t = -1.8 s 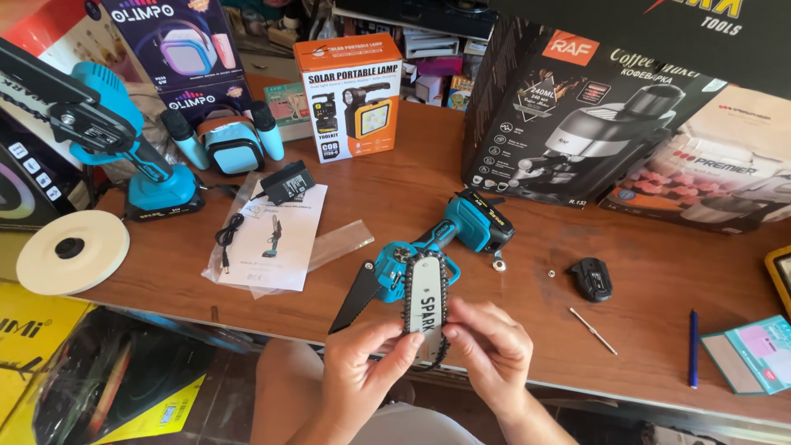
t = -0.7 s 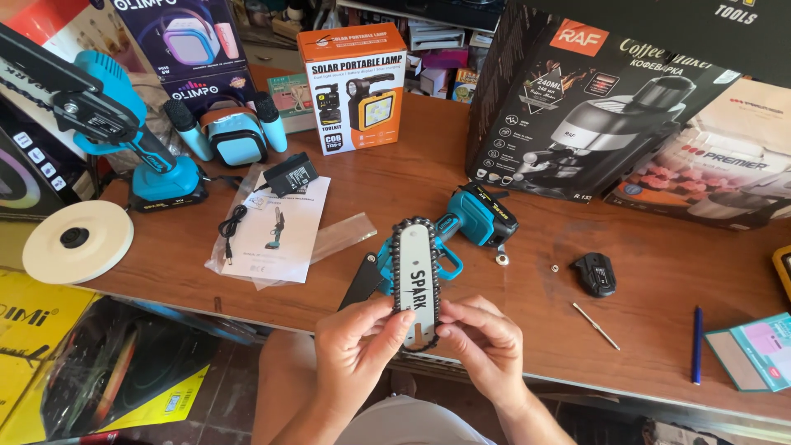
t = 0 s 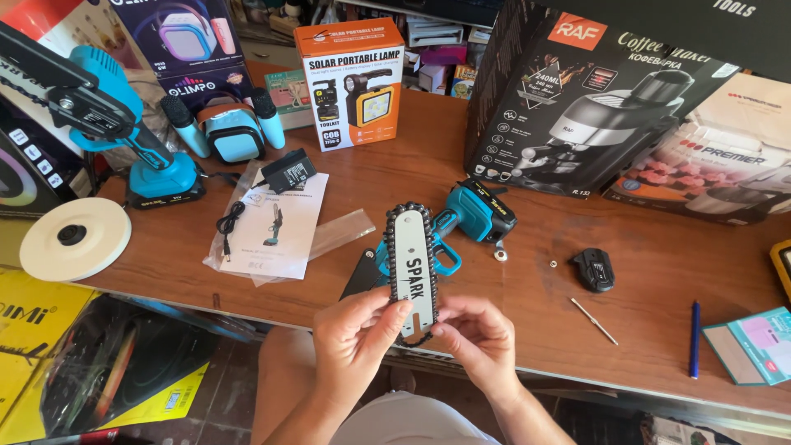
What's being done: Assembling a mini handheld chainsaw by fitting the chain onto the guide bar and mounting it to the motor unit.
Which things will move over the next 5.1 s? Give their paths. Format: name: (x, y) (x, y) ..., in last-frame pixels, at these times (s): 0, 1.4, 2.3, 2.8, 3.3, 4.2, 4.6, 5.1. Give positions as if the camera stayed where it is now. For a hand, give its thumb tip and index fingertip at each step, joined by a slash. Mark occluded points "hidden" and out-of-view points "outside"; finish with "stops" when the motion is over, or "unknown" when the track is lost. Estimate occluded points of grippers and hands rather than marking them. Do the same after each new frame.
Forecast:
white SPARK guide bar with chain: (412, 273) (472, 255) (454, 289) (451, 322) (422, 340) (394, 299) (399, 254) (371, 269)
left hand: (404, 311)/(400, 296) (418, 314)/(419, 301) (406, 314)/(404, 253) (468, 345)/(492, 302) (431, 358)/(456, 306) (392, 328)/(386, 282) (403, 275)/(393, 237) (377, 295)/(354, 261)
right hand: (438, 333)/(446, 303) (443, 322)/(452, 308) (442, 335)/(448, 321) (434, 356)/(433, 345) (431, 369)/(422, 360) (438, 281)/(432, 270) (425, 233)/(418, 222) (399, 240)/(388, 238)

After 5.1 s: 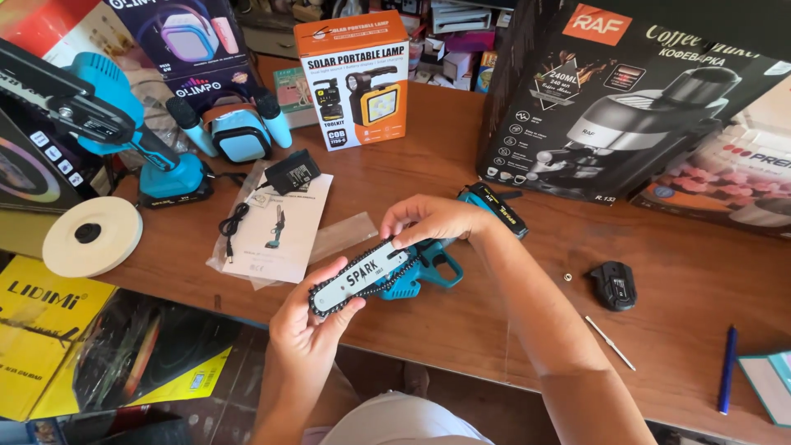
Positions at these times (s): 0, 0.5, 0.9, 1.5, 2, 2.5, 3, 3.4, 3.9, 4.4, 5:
white SPARK guide bar with chain: (361, 276) (352, 293) (343, 294) (338, 298) (338, 301) (335, 296) (334, 295) (338, 299) (344, 307) (346, 314) (347, 317)
left hand: (361, 306)/(338, 270) (351, 319)/(321, 293) (340, 323)/(311, 298) (333, 328)/(306, 300) (336, 332)/(309, 307) (329, 325)/(304, 300) (326, 324)/(300, 298) (331, 330)/(306, 303) (343, 339)/(313, 313) (348, 349)/(316, 323) (348, 353)/(317, 329)
right hand: (395, 245)/(385, 241) (386, 251)/(371, 244) (393, 240)/(384, 230) (401, 234)/(390, 231) (389, 286)/(389, 263) (396, 279)/(396, 267) (402, 276)/(401, 258) (402, 282)/(401, 269) (402, 279)/(405, 278) (397, 275)/(410, 281) (397, 276)/(397, 262)

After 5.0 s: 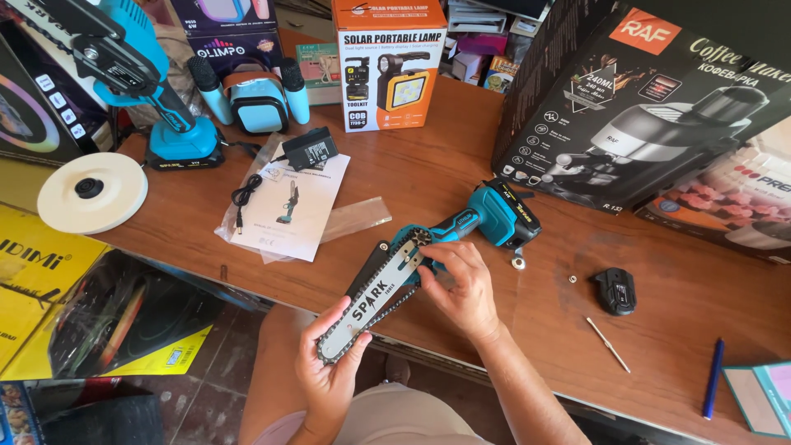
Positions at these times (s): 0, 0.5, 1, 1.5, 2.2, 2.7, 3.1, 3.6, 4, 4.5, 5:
white SPARK guide bar with chain: (368, 303) (374, 306) (376, 307) (378, 311) (373, 325) (378, 323) (371, 319) (369, 309) (372, 304) (374, 304) (380, 308)
left hand: (367, 338)/(339, 312) (374, 345)/(347, 321) (375, 345)/(351, 325) (381, 349)/(360, 330) (386, 353)/(366, 336) (387, 355)/(367, 337) (371, 349)/(354, 330) (363, 345)/(343, 326) (362, 343)/(341, 323) (367, 345)/(346, 325) (377, 352)/(356, 331)
right hand: (421, 266)/(423, 253) (421, 265)/(417, 253) (422, 267)/(427, 257) (419, 261)/(413, 251) (356, 310)/(344, 282) (335, 297)/(347, 292) (345, 302)/(345, 292) (397, 244)/(386, 230) (435, 267)/(430, 253) (433, 264)/(425, 250) (429, 265)/(421, 249)

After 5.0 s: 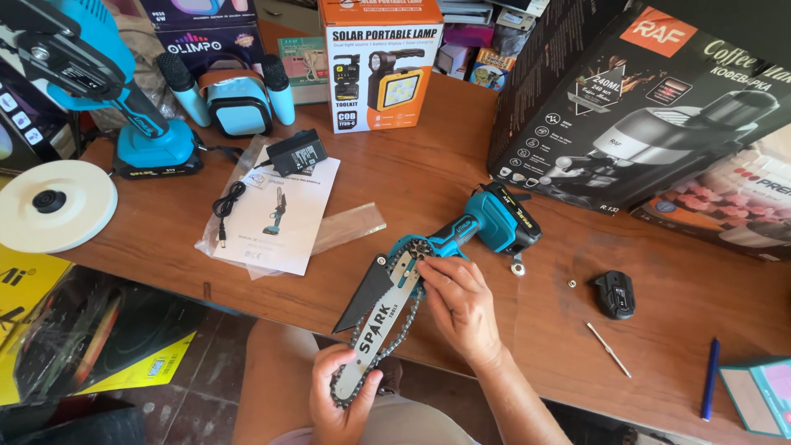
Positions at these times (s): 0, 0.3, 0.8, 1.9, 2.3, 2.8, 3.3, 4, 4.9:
left hand: (375, 375)/(352, 353) (378, 376)/(355, 356) (361, 369)/(342, 345) (370, 362)/(359, 349) (394, 367)/(385, 329) (418, 289)/(414, 274) (413, 284)/(417, 274) stops
right hand: (428, 282)/(419, 266) (428, 280)/(419, 264) (435, 287)/(419, 268) (422, 296)/(420, 270) (424, 297)/(420, 269) (436, 294)/(427, 271) (431, 294)/(431, 276) (408, 315)/(406, 309) (408, 308)/(410, 302)

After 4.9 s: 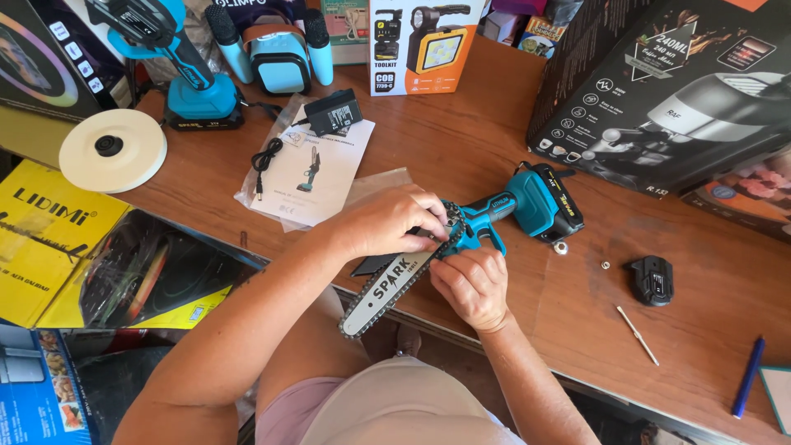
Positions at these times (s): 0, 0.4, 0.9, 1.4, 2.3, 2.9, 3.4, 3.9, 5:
right hand: (432, 272)/(435, 266) (437, 266)/(438, 261) (440, 268)/(441, 264) (441, 268)/(437, 261) (448, 258)/(445, 252) (451, 257)/(453, 247) (446, 261)/(451, 247) (443, 265)/(450, 247) (364, 333)/(351, 338)

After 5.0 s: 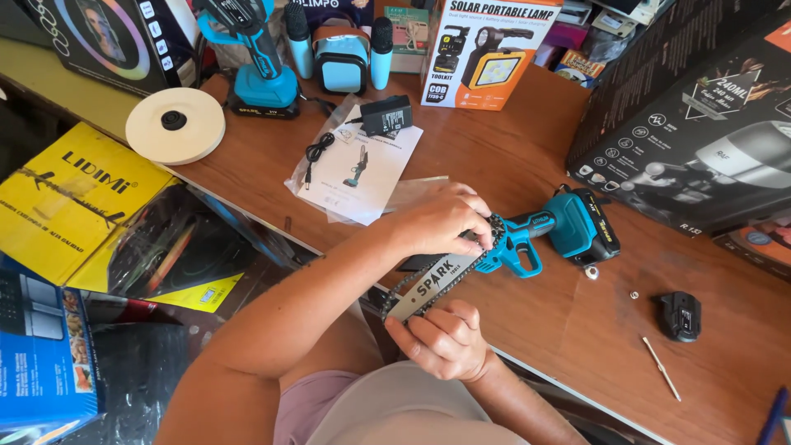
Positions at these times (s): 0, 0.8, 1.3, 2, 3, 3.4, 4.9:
teal mini chainsaw motor unit: (519, 231) (532, 229) (532, 229) (528, 226) (526, 224) (529, 224) (537, 221)
right hand: (402, 322)/(390, 324) (521, 241)/(514, 217) (523, 238)/(518, 215) (408, 328)/(409, 283) (402, 320)/(401, 283) (456, 313)/(472, 280) (516, 252)/(521, 236)

